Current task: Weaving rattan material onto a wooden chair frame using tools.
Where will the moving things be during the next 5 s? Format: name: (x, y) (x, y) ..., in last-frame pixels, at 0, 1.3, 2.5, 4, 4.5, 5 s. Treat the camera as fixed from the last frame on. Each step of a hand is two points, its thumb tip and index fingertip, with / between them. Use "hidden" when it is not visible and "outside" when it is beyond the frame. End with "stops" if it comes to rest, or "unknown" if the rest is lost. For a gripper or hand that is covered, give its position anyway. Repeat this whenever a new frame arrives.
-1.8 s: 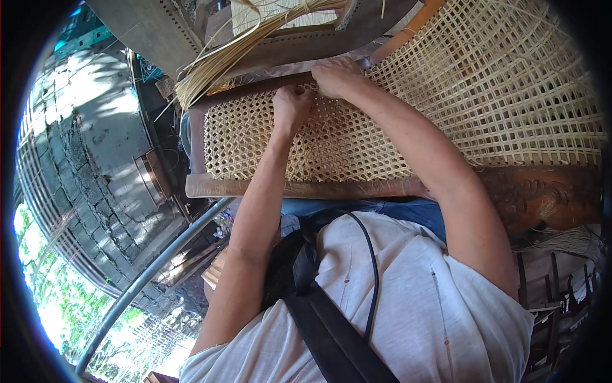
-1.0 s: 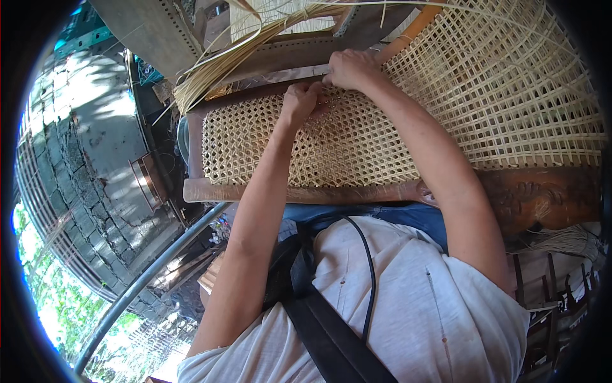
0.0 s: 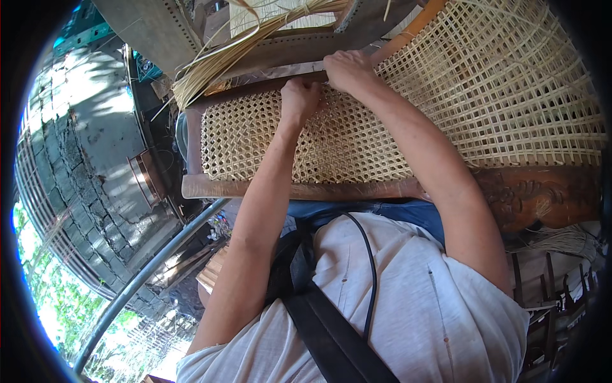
small metal weaving pick: hidden (365, 79) (319, 64) (318, 68) (319, 66) (326, 67)
yellow-handled cutters: hidden (446, 257) (368, 92) (356, 96) (366, 92) (384, 84)
left hand: (316, 83)/(316, 89) (367, 98)/(370, 89) (325, 76)/(323, 81) (326, 79)/(324, 90) (329, 76)/(325, 89) (330, 76)/(322, 74)
right hand: (337, 70)/(335, 71) (355, 62)/(357, 68) (358, 94)/(361, 98) (343, 91)/(336, 89) (348, 85)/(345, 84) (373, 82)/(380, 87)

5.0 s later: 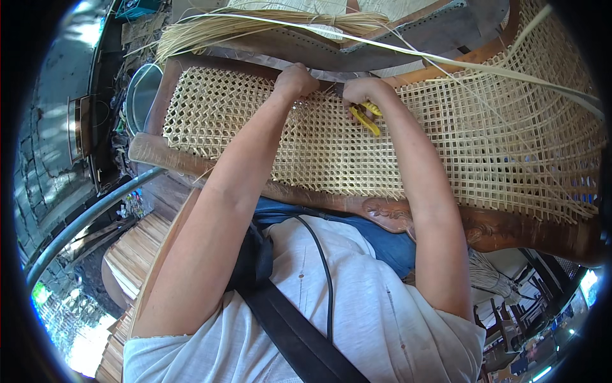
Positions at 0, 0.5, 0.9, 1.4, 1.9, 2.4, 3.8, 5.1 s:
small metal weaving pick: (311, 75) (316, 78) (307, 73) hidden hidden hidden (217, 130) (158, 132)
yellow-handled cutters: (358, 110) (358, 105) (362, 105) (361, 116) (360, 110) (337, 106) (244, 203) (365, 293)
left hand: (312, 85)/(302, 80) (315, 88)/(310, 85) (309, 84)/(299, 78) (312, 84)/(302, 74) (311, 82)/(301, 74) (306, 75)/(300, 86) (215, 150)/(205, 149) (164, 132)/(163, 134)
right hand: (348, 105)/(351, 111) (342, 99)/(346, 104) (349, 90)/(349, 92) (352, 109)/(350, 111) (350, 106)/(351, 111) (324, 99)/(319, 90) (237, 179)/(240, 182) (295, 183)/(291, 175)

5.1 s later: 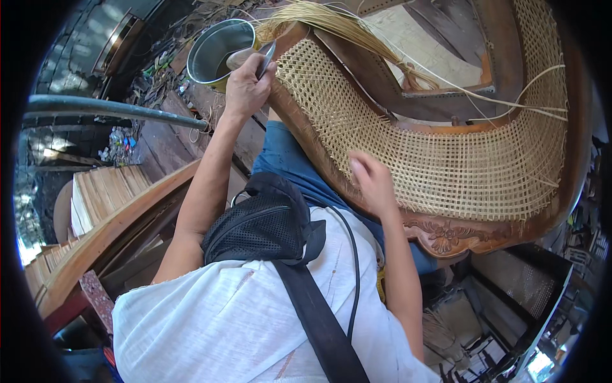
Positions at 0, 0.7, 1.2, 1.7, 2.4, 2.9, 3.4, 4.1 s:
small metal weaving pick: (266, 59) (267, 62) (271, 58) (301, 74) (331, 121) (350, 119) (357, 149) (355, 188)
yellow-handled cutters: (381, 282) hidden hidden hidden hidden (376, 272) (384, 205) hidden
single thin rattan strand: hidden hidden hidden hidden (354, 134) (358, 133) (271, 164) (283, 171)
left hand: (274, 63)/(266, 65) (273, 67)/(267, 68) (280, 62)/(269, 66) (303, 87)/(308, 86) (332, 140)/(332, 135) (347, 136)/(347, 137) (356, 165)/(353, 167) (344, 197)/(343, 192)
right hand: (353, 162)/(348, 158) (312, 116)/(313, 112) (312, 114)/(312, 111) (318, 131)/(317, 117) (381, 128)/(371, 129) (372, 283)/(384, 263) (376, 213)/(378, 203) (385, 261)/(387, 243)

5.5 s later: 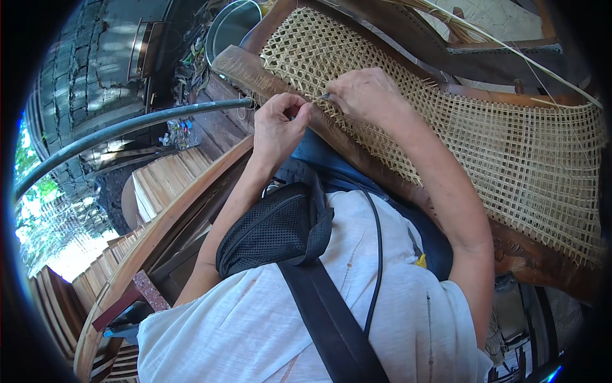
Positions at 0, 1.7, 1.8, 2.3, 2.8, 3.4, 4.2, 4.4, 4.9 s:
right hand: (334, 92)/(339, 89) (327, 98)/(336, 91) (326, 99)/(335, 92) (332, 99)/(343, 95) (329, 93)/(339, 91) (333, 94)/(336, 98) (329, 112)/(323, 97) (328, 107)/(323, 93) (343, 95)/(344, 93)

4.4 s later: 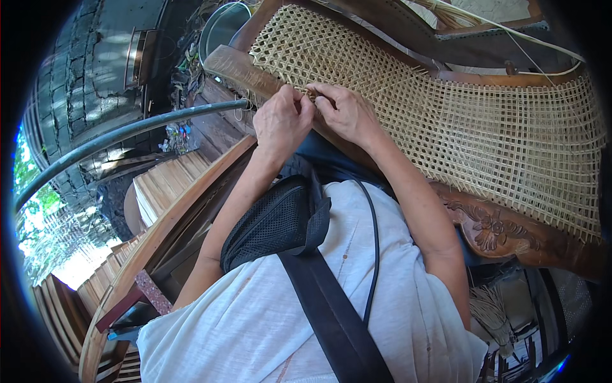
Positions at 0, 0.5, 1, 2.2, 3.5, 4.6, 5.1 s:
single thin rattan strand: (308, 93) (309, 92) (311, 91) (330, 80) (322, 84) (294, 98) (333, 81)
left hand: (307, 99)/(298, 101) (301, 95)/(294, 94) (303, 92)/(296, 95) (313, 64)/(307, 64) (318, 83)/(309, 81) (316, 71)/(307, 71) (326, 77)/(318, 74)
right hand: (319, 100)/(313, 87) (333, 87)/(335, 86) (333, 87)/(334, 85) (409, 59)/(424, 66) (329, 83)/(342, 84) (344, 74)/(340, 72) (341, 79)/(351, 81)

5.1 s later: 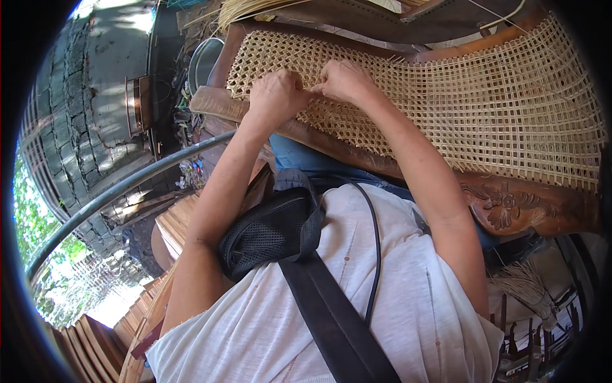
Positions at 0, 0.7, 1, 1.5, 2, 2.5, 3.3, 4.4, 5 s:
small metal weaving pick: hidden (329, 88) (332, 83) (338, 74) (346, 63) (384, 40) hidden hidden hidden
single thin rattan strand: (312, 93) (285, 113) (278, 117) (317, 89) (282, 115) (328, 80) (337, 69) (356, 59) hidden
left hand: (304, 91)/(297, 90) (312, 81)/(302, 82) (303, 83)/(297, 83) (309, 84)/(305, 84) (253, 158)/(254, 159) (277, 123)/(273, 123) (281, 123)/(278, 118) (283, 117)/(284, 109) (283, 114)/(280, 111)
right hand: (319, 89)/(330, 89) (343, 86)/(343, 86) (329, 82)/(326, 82) (328, 86)/(335, 83) (322, 74)/(317, 71) (401, 39)/(397, 34) (289, 117)/(296, 117) (316, 89)/(319, 79) (335, 81)/(344, 81)

